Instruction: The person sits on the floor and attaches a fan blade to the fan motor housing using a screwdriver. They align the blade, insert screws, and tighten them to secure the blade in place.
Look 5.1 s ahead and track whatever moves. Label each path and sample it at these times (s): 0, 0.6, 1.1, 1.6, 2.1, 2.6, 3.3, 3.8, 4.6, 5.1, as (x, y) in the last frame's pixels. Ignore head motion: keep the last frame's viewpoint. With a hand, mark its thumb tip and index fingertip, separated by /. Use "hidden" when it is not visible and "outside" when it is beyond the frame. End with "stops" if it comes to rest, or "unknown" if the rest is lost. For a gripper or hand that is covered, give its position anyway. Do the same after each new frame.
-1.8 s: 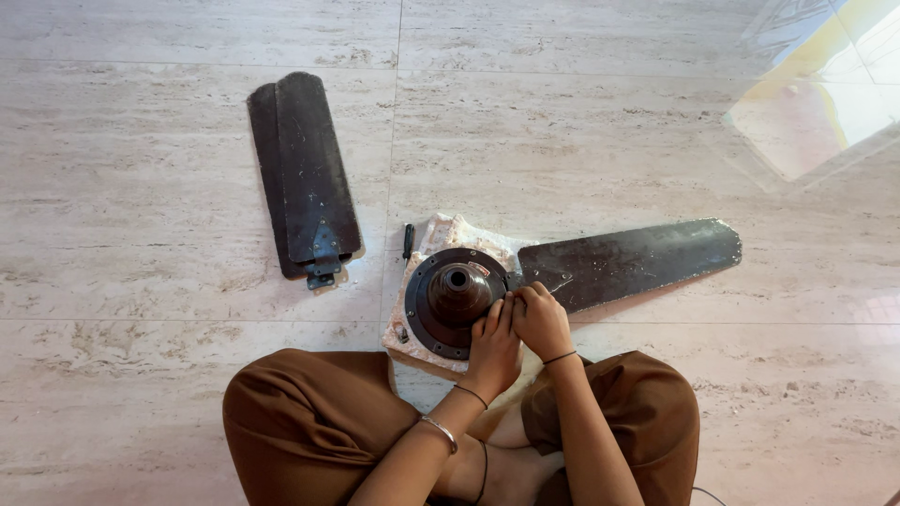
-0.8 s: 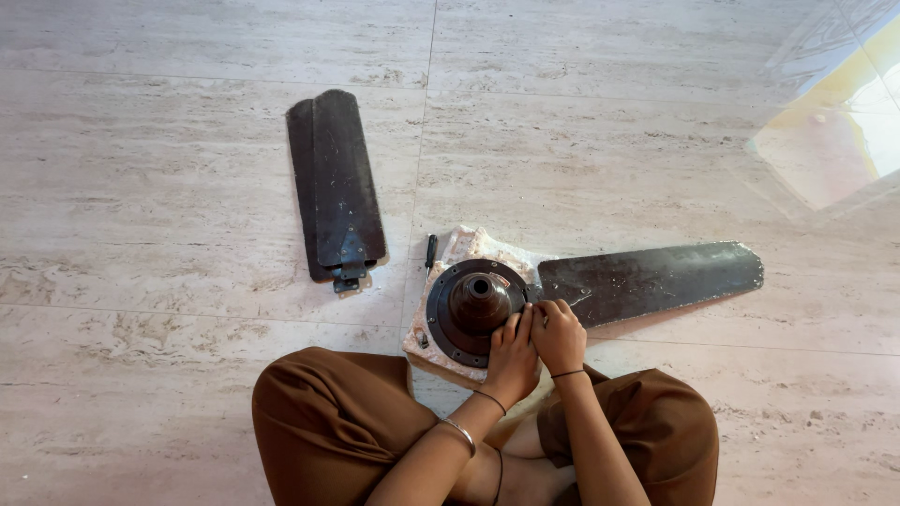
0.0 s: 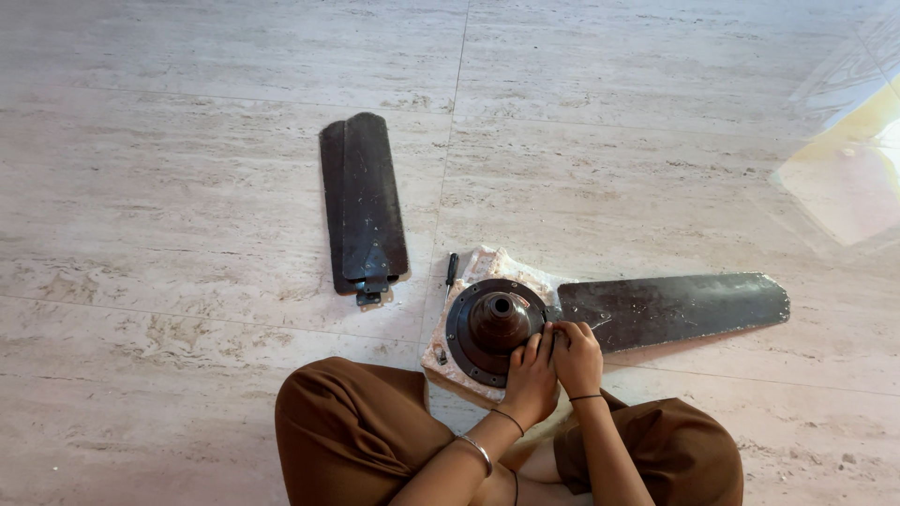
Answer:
dark fan blade with chipped paint: (671, 309) (671, 308) (673, 306) (675, 302) (678, 302) (679, 296) (675, 292) (675, 291) (676, 292) (693, 280)
left hand: (552, 379)/(554, 337) (556, 384)/(555, 338) (553, 374)/(556, 336) (557, 381)/(560, 345) (558, 386)/(560, 348) (541, 409)/(533, 377) (537, 373)/(534, 376) (539, 361)/(544, 346) (548, 337)/(550, 308) (551, 338)/(549, 312)
right hand: (562, 328)/(556, 324) (564, 334)/(558, 330) (561, 341)/(554, 325) (559, 338)/(552, 318) (566, 336)/(554, 315) (566, 337)/(553, 308) (629, 305)/(637, 310) (618, 313)/(611, 311) (619, 321)/(615, 318) (616, 318)/(619, 321)

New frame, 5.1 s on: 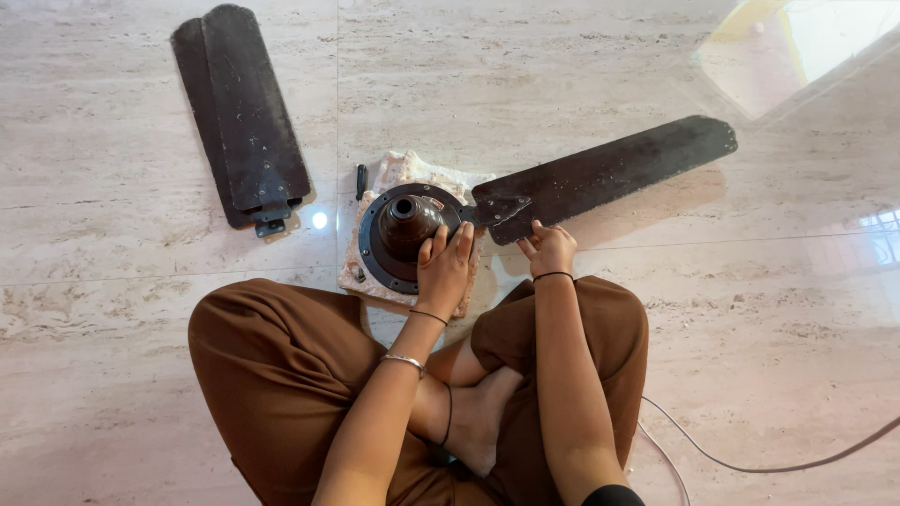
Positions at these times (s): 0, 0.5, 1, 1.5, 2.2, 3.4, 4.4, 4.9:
dark fan blade with chipped paint: (603, 176) (597, 180) (597, 178) (614, 170) (618, 187) (604, 195) (595, 210) (595, 212)
left hand: (474, 251)/(469, 225) (468, 251)/(472, 223) (473, 250)/(473, 222) (475, 254)/(482, 233) (486, 248)/(494, 220) (474, 235)/(474, 231) stops
right hand: (536, 224)/(539, 226) (534, 229)/(538, 223) (535, 229)/(539, 226) (537, 231)/(543, 226) (544, 245)/(551, 237) (537, 249)/(543, 245) (535, 248)/(534, 247) (533, 251)/(533, 247)

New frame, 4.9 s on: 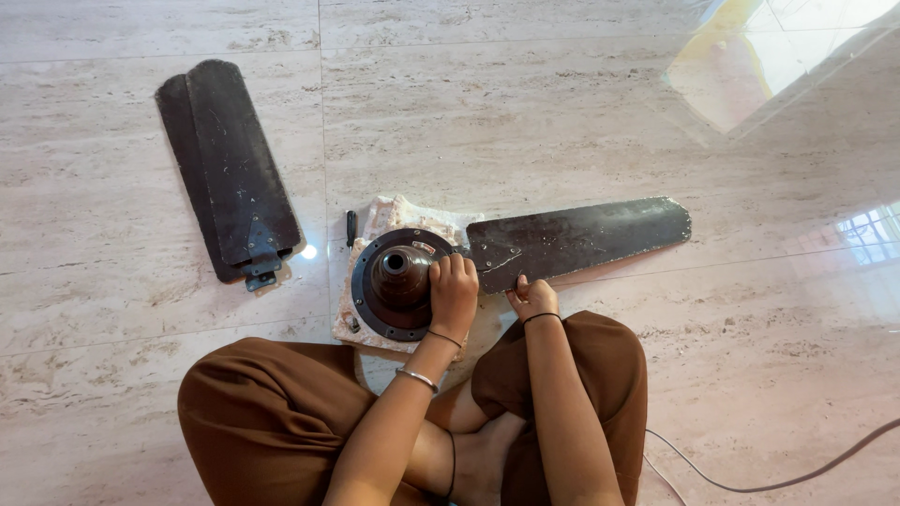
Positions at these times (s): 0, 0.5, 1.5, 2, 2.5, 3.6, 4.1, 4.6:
black-handled screwdriver: (352, 236) (352, 236) (352, 236) (352, 236) (352, 236) (349, 223) (311, 218) (310, 254)
left hand: (465, 274)/(465, 269) (463, 271)/(458, 258) (466, 278)/(469, 270) (474, 279)/(479, 270) (325, 248)/(325, 229) (353, 233)/(343, 227) (319, 233)/(308, 227) (320, 265)/(307, 261)
right hand: (519, 279)/(519, 275) (521, 283)/(521, 277) (522, 284)/(523, 276) (528, 283)/(527, 276) (529, 279)/(530, 274) (520, 270)/(526, 261) (472, 277)/(469, 272) (473, 283)/(461, 275)

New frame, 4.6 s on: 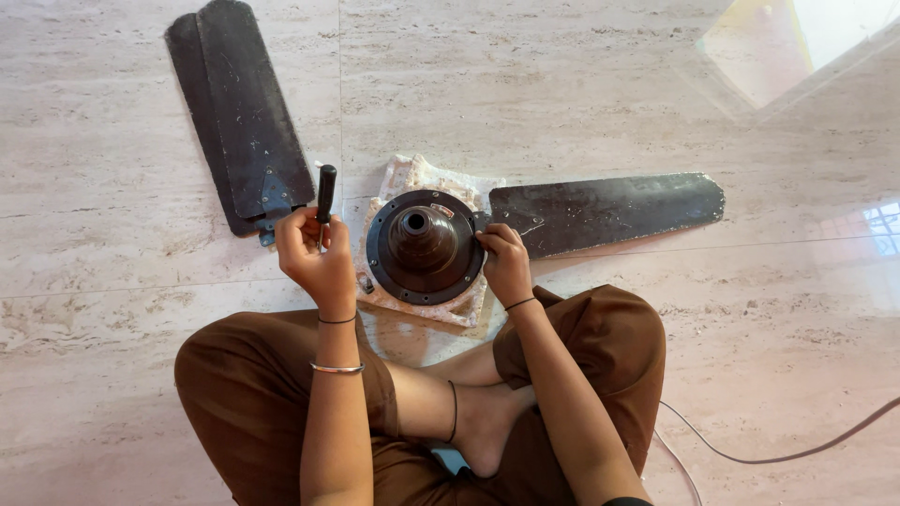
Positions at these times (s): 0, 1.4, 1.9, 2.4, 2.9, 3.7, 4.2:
dark fan blade with chipped paint: (605, 212) (613, 219) (615, 221) (617, 220) (605, 205) (599, 195) (597, 194)
black-handled screwdriver: (325, 205) (539, 237) (528, 238) (525, 235) (520, 238) stops
left hand: (334, 217)/(321, 213) (521, 262)/(530, 261) (530, 261)/(540, 259) (534, 268)/(541, 264) (530, 263)/(536, 256) (532, 261)/(537, 255) (524, 261)/(534, 257)
right hand: (489, 244)/(478, 235) (547, 237)/(555, 205) (532, 236)/(541, 208) (532, 236)/(536, 210) (528, 239)/(531, 211) stops

